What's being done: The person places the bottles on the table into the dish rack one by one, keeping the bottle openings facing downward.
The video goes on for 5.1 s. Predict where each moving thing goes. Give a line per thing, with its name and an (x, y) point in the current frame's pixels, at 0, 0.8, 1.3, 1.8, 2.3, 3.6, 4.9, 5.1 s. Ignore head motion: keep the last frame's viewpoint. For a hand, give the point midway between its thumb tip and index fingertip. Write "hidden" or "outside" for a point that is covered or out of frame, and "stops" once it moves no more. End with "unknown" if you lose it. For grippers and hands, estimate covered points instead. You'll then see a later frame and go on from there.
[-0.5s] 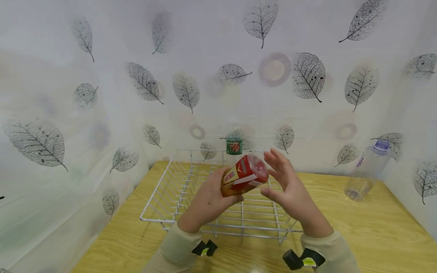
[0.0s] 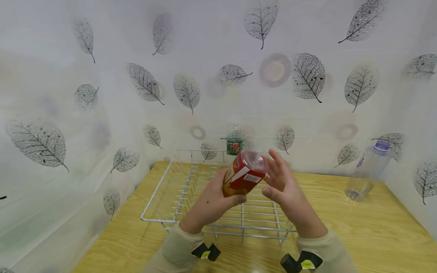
red and yellow labeled bottle: (244, 174) (260, 185) (259, 187) (258, 189) (265, 188) (270, 185) (274, 179) (272, 176)
left hand: (244, 182) (259, 197) (259, 197) (261, 199) (237, 192) (165, 179) (163, 183) (163, 183)
right hand: (266, 166) (258, 172) (254, 177) (254, 179) (261, 174) (267, 170) (273, 163) (272, 160)

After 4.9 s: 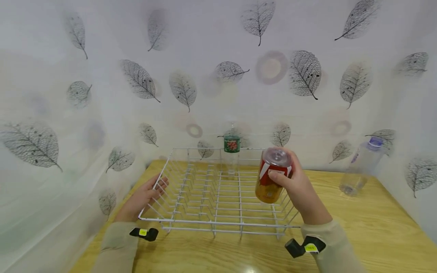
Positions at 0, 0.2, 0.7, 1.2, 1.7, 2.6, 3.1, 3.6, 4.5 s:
red and yellow labeled bottle: (272, 176) (271, 173) (267, 162) (260, 150) (251, 146) (250, 152) stops
right hand: (272, 160) (270, 157) (265, 145) (262, 136) (252, 132) (254, 136) (251, 137) (253, 136) (265, 129)

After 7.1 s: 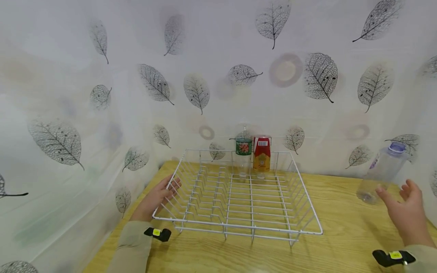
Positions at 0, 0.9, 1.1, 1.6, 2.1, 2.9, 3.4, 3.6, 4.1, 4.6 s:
clear bottle with purple neck: (382, 173) (382, 173) (382, 173) (373, 172) (374, 173) (371, 169) (369, 159) (363, 155) (345, 151) (315, 152)
left hand: (172, 183) (173, 183) (173, 183) (172, 183) (173, 183) (173, 182) (173, 182) (173, 182) (172, 178) (170, 171)
right hand: (397, 185) (384, 181) (380, 181) (370, 180) (363, 181) (356, 174) (353, 167) (350, 165) (335, 164) (315, 167)

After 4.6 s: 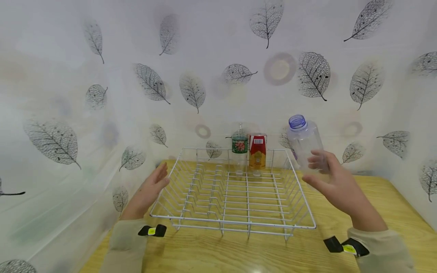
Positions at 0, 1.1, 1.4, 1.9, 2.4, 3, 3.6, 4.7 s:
clear bottle with purple neck: (307, 149) (256, 180) (256, 185) (254, 192) (252, 194) (255, 191) (259, 184) (274, 189)
left hand: (167, 169) (229, 174) (240, 182) (252, 198) (248, 196) (247, 194) (249, 190) (264, 199)
right hand: (308, 163) (273, 183) (270, 187) (262, 194) (260, 196) (266, 185) (282, 169) (279, 174)

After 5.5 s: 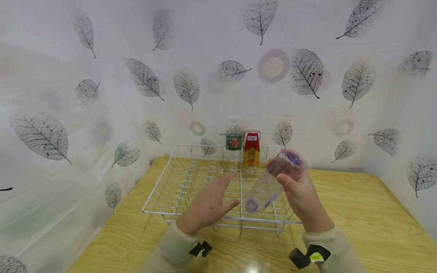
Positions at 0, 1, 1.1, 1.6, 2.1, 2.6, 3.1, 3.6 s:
clear bottle with purple neck: (274, 182) (280, 180) (280, 180) (284, 178) (289, 166) (282, 154) (274, 147) (271, 147)
left hand: (238, 186) (169, 176) (166, 176) (162, 177) stops
right hand: (278, 162) (285, 160) (286, 160) (292, 157) (295, 145) (285, 134) (278, 126) (273, 127)

